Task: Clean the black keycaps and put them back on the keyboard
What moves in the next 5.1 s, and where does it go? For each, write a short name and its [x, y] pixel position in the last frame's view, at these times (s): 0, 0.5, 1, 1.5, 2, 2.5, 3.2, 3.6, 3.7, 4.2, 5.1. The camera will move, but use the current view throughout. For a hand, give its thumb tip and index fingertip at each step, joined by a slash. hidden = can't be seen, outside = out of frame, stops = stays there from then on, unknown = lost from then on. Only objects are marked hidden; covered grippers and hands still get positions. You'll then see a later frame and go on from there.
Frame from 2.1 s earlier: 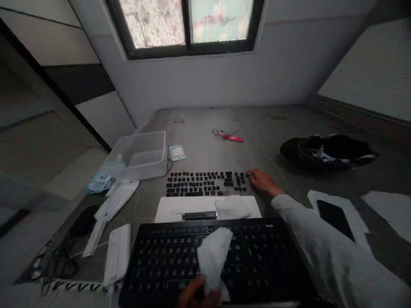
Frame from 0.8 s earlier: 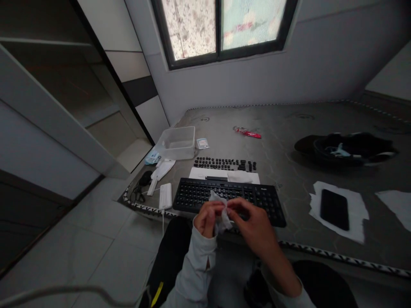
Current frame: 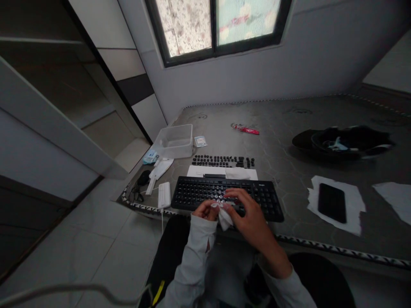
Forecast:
right hand: [226, 203]/[224, 199] [225, 205]/[219, 203] [228, 202]/[224, 203] [226, 205]/[223, 205] [222, 207]/[221, 205] [222, 202]/[221, 202] [220, 205]/[222, 205] [223, 206]/[224, 209] [223, 204]/[224, 209] [220, 205]/[218, 200] [224, 201]/[223, 202]

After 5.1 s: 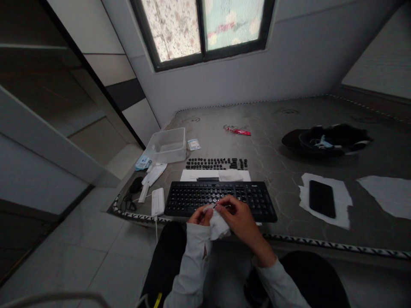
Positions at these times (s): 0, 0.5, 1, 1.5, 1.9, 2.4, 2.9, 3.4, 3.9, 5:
black keycap: [215, 206] [218, 209] [247, 193] stops
right hand: [217, 206]/[217, 207] [217, 214]/[215, 209] [247, 194]/[246, 192] [252, 192]/[250, 192] [251, 193]/[250, 193] [250, 193]/[250, 193] [250, 192]/[250, 193] [250, 192]/[249, 193] [250, 192]/[250, 193] [251, 192]/[252, 196]

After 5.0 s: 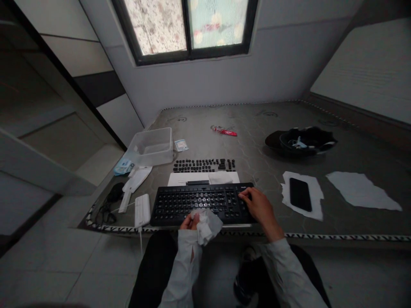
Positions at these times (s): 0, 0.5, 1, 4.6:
right hand: [241, 195]/[242, 198] [241, 195]/[242, 197] [240, 195]/[241, 196] [241, 149]/[243, 151]

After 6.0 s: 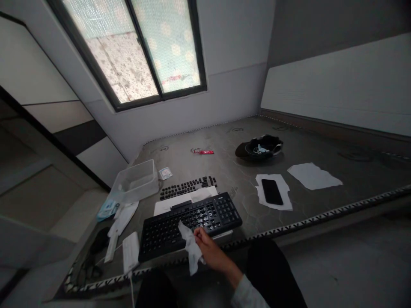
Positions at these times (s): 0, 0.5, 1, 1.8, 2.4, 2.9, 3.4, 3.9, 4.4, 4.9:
white cleaning wipe: [191, 248] [190, 249] [197, 249] [195, 259] [189, 263] [186, 262] [187, 266] [190, 264] [192, 270] [195, 263]
right hand: [193, 235]/[194, 238] [193, 236]/[193, 240] [201, 239]/[199, 240] [194, 261]/[192, 260] [192, 258]/[189, 254] [191, 258]/[188, 248] [188, 267]/[184, 257] [190, 260]/[188, 262] [190, 268]/[187, 263] [193, 258]/[195, 258]

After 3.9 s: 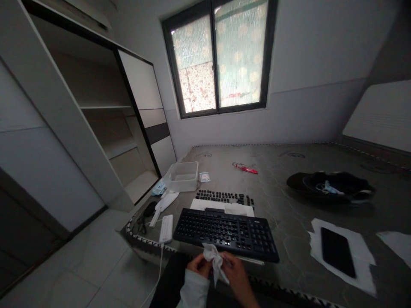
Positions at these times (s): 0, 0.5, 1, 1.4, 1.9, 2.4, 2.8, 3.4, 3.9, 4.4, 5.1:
right hand: [217, 257]/[213, 259] [216, 263]/[212, 259] [219, 258]/[220, 261] [217, 260]/[213, 258] [218, 259]/[219, 264] [220, 256]/[217, 256] [217, 260]/[217, 249] [221, 257]/[218, 258] [216, 262]/[215, 253] [217, 260]/[221, 258] [218, 255]/[218, 259]

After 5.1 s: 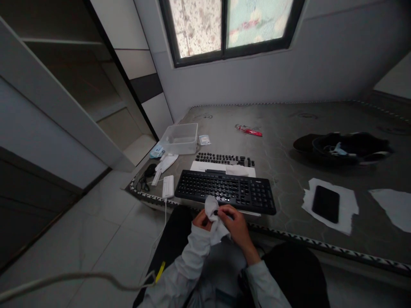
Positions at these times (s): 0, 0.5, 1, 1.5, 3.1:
black keycap: [216, 212] [216, 211] [211, 209] [235, 197] [245, 182]
right hand: [218, 212]/[217, 214] [215, 214]/[215, 209] [213, 215]/[210, 206] [236, 199]/[240, 198] [243, 181]/[247, 185]

